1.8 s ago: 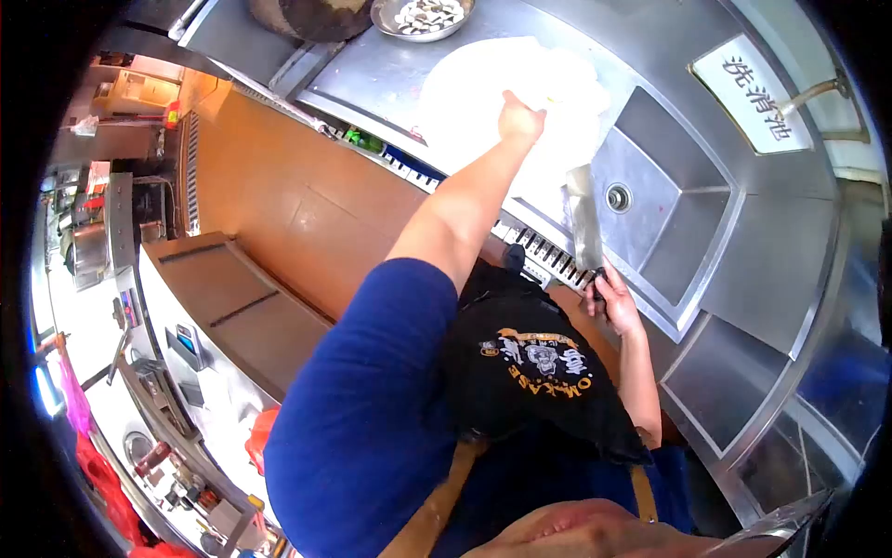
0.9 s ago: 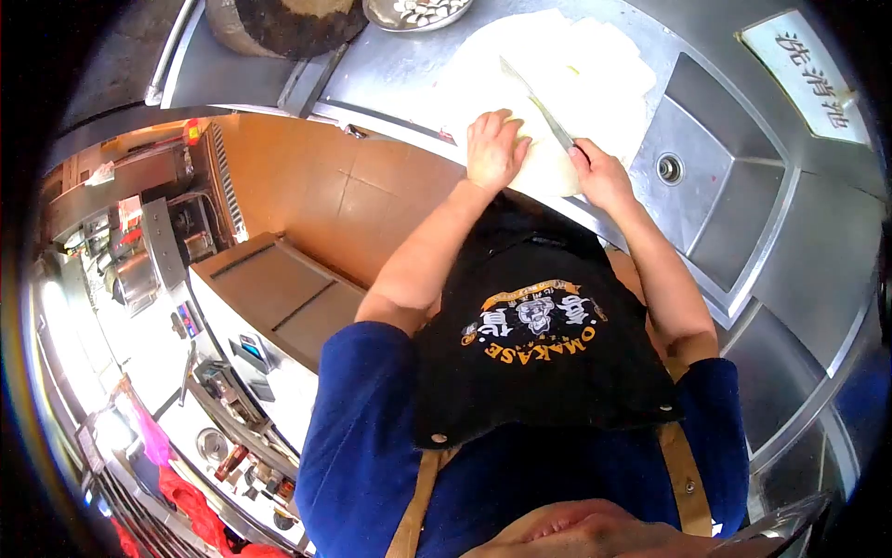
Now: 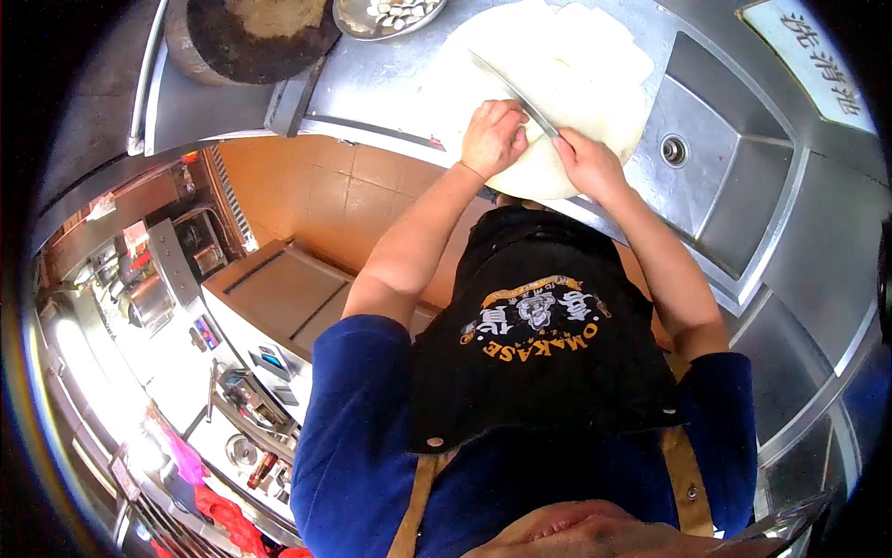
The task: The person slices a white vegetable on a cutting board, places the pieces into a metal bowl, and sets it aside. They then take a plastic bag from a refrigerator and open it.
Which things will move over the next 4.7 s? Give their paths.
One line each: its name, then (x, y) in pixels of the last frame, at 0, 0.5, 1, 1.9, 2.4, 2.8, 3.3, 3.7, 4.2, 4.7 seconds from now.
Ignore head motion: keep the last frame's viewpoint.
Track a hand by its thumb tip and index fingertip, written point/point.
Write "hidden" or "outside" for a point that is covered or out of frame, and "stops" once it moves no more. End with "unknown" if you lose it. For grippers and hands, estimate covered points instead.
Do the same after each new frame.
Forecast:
steel cleaver with black handle: (523, 100) (509, 94) (500, 90) (495, 102) (493, 107) (490, 111) (482, 111) (485, 119) (470, 116) (466, 119)
white vegetable piece: (528, 128) (528, 129) (524, 132) (518, 137) (514, 139) (512, 143) (508, 142) (507, 147) (500, 148) (496, 150)
left hand: (520, 131)/(524, 121) (519, 133)/(521, 123) (515, 132)/(517, 125) (509, 139)/(512, 128) (506, 140)/(507, 130) (501, 145)/(505, 134) (498, 147)/(500, 136) (496, 148)/(498, 140) (493, 152)/(493, 142) (489, 154)/(488, 146)
right hand: (556, 142)/(556, 139) (546, 129)/(550, 129) (536, 129)/(546, 133) (528, 139)/(537, 134) (531, 146)/(544, 145) (525, 145)/(536, 143) (524, 147)/(536, 146) (525, 153)/(538, 152) (514, 151)/(529, 151) (504, 147)/(514, 139)

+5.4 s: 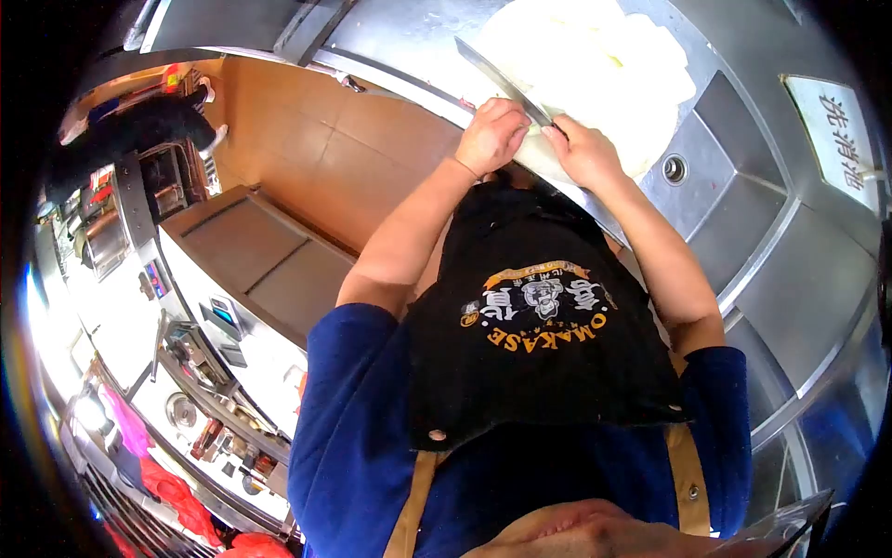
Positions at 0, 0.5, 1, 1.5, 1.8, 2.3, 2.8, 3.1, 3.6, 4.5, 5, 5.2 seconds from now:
steel cleaver with black handle: (511, 91) (510, 98) (510, 104) (500, 103) (503, 105) (512, 107) (583, 186) (519, 140) (513, 46) (510, 37) (574, 160) (553, 97)
white vegetable piece: (532, 128) (529, 130) (523, 132) (519, 132) (521, 132) (545, 94) (557, 123) (555, 97) outside outside stops
left hand: (523, 131)/(527, 123) (519, 132)/(520, 123) (512, 130)/(514, 125) (510, 133)/(510, 129) (517, 137)/(517, 128) (556, 168)/(571, 117) (557, 140)/(574, 99) (561, 110)/(571, 85) outside outside (579, 97)/(577, 85) (578, 57)/(574, 41)
right hand: (547, 132)/(558, 131) (541, 138)/(552, 139) (543, 145)/(555, 147) (538, 146)/(551, 148) (543, 150)/(553, 143) (571, 172)/(579, 158) (572, 232)/(568, 224) (507, 174)/(506, 164) (522, 119)/(513, 117) (502, 93)/(506, 82) (560, 205)/(554, 202) (540, 151)/(535, 146)

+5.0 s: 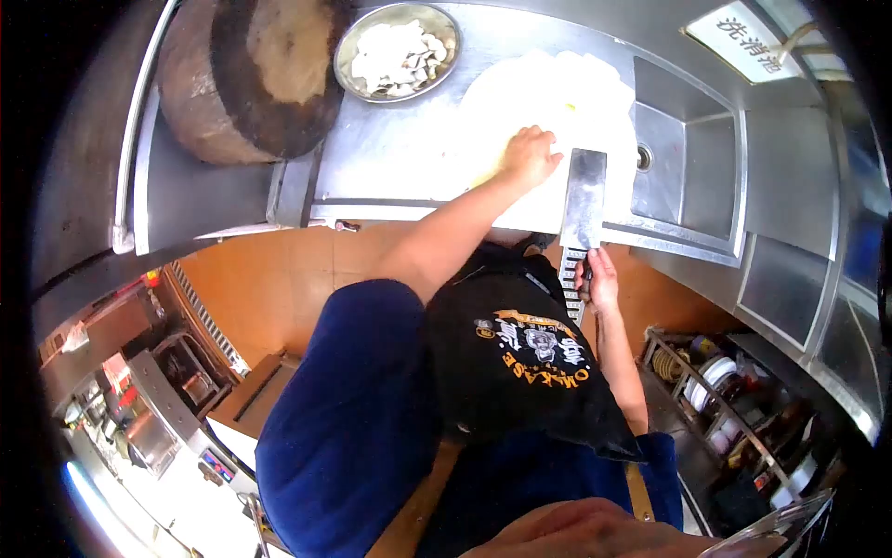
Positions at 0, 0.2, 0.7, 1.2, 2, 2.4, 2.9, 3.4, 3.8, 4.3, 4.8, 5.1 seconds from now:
steel cleaver with black handle: (583, 208) (548, 168) (570, 196) (569, 201) (609, 187) (585, 158) (582, 159) (560, 144) (559, 150) (549, 148) (539, 154) (538, 154)
white vegetable piece: hidden hidden hidden hidden (530, 129) (550, 177) (569, 173) (569, 172) (567, 174) (565, 176) stops
left hand: (559, 155)/(552, 144) (548, 123)/(539, 111) (433, 116)/(440, 104) (387, 64)/(371, 64) (548, 118)/(535, 113) (553, 179)/(552, 169) (562, 174)/(568, 166) (560, 174)/(564, 167) (558, 175)/(562, 166) (557, 178)/(561, 171) stops
right hand: (591, 249)/(585, 249) (561, 217)/(554, 215) (580, 243)/(575, 238) (577, 249)/(572, 245) (630, 241)/(629, 225) (611, 189)/(605, 174) (611, 186)/(604, 179) (596, 170)/(596, 169) (597, 176)/(597, 173) (588, 175)/(590, 172) (578, 181)/(577, 174) (576, 182)/(577, 176)

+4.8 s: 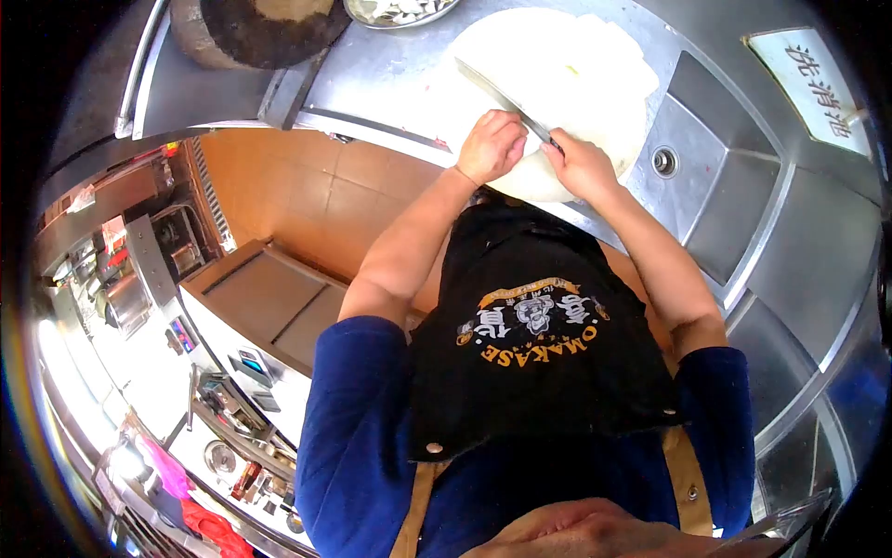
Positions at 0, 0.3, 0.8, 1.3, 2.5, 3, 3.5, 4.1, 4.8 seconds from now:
steel cleaver with black handle: (511, 107) (508, 107) (504, 114) (496, 110) (485, 121) (473, 121) (465, 128) (458, 134) (486, 119)
white vegetable piece: (530, 141) (527, 141) (522, 145) (518, 145) (511, 150) (505, 153) (502, 158) (497, 162) (526, 124)
left hand: (521, 140)/(524, 132) (518, 141)/(521, 133) (510, 149)/(515, 140) (505, 149)/(509, 141) (495, 155)/(496, 148) (488, 160)/(489, 152) (483, 162)/(484, 155) (479, 166)/(479, 161) (533, 200)/(539, 143)
right hand: (546, 147)/(552, 142) (541, 147)/(549, 143) (540, 155)/(548, 150) (536, 156)/(546, 150) (521, 165)/(534, 161) (510, 161)/(522, 156) (499, 167)/(513, 161) (494, 170)/(505, 163) (545, 172)/(552, 159)

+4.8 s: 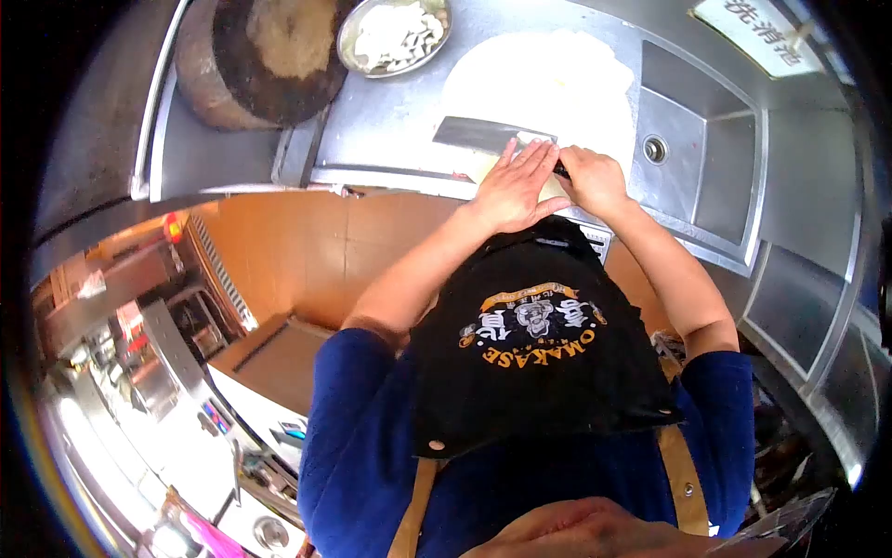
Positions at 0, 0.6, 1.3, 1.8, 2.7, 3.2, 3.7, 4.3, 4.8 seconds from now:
steel cleaver with black handle: (502, 139) (584, 202) (469, 118) (555, 158) (564, 147) (657, 170) (559, 104) (547, 122) (530, 120)
white vegetable piece: (531, 141) (524, 138) (384, 31) (384, 31) (384, 31) (384, 31) (384, 31) hidden hidden
white vegetable piece: hidden hidden hidden hidden hidden (583, 56) (516, 138) (543, 139) (542, 141)
left hand: (561, 201)/(554, 150) (531, 146)/(527, 106) (487, 71)/(464, 34) (499, 95)/(488, 81) (522, 53)/(513, 34) (582, 69)/(579, 45) (531, 145)/(513, 124) (537, 142)/(538, 134) (535, 140)/(536, 132)
right hand: (564, 176)/(567, 162) (590, 264)/(591, 258) (482, 154)/(484, 156) (555, 201)/(550, 202) (569, 203)/(567, 199) (661, 222)/(658, 222) (596, 139)/(594, 122) (587, 151)/(586, 143) (569, 149)/(573, 143)

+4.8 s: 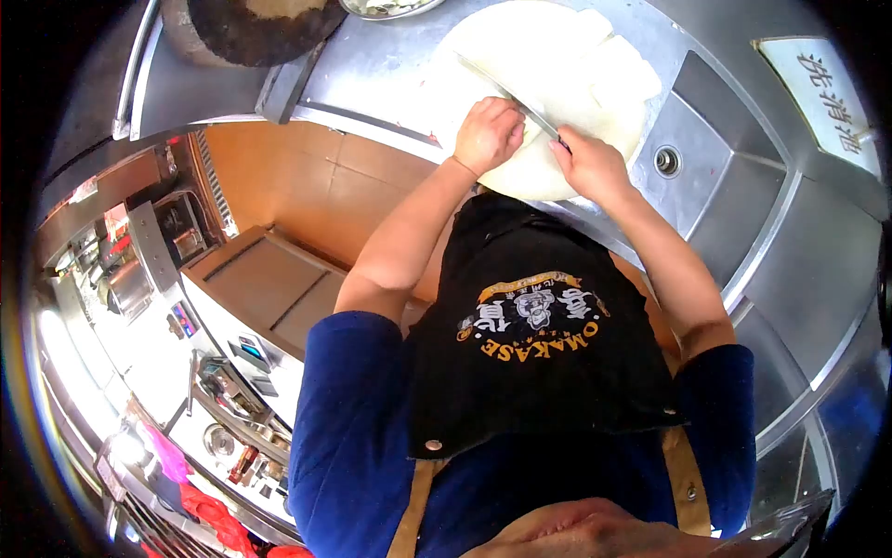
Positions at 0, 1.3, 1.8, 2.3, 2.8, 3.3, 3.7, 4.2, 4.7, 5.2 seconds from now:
steel cleaver with black handle: (519, 103) (498, 102) (493, 105) (485, 103) (486, 110) (474, 109) (476, 112) (462, 115) (459, 114) (453, 119)
white vegetable piece: (527, 128) (519, 135) (515, 137) (510, 140) (504, 142) (499, 143) (498, 147) (491, 148) (485, 151) (481, 155)
left hand: (520, 126)/(522, 118) (511, 135)/(512, 130) (506, 137)/(506, 132) (501, 135)/(501, 132) (496, 139)/(496, 134) (491, 144)/(491, 137) (489, 146)/(488, 138) (482, 149)/(483, 142) (477, 151)/(478, 144) (475, 156)/(476, 149)
right hand: (553, 145)/(561, 139) (534, 141)/(546, 133) (535, 147)/(546, 139) (521, 142)/(533, 133) (524, 151)/(534, 140) (516, 150)/(526, 144) (514, 153)/(524, 144) (505, 153)/(517, 143) (496, 154)/(512, 146) (491, 155)/(503, 144)

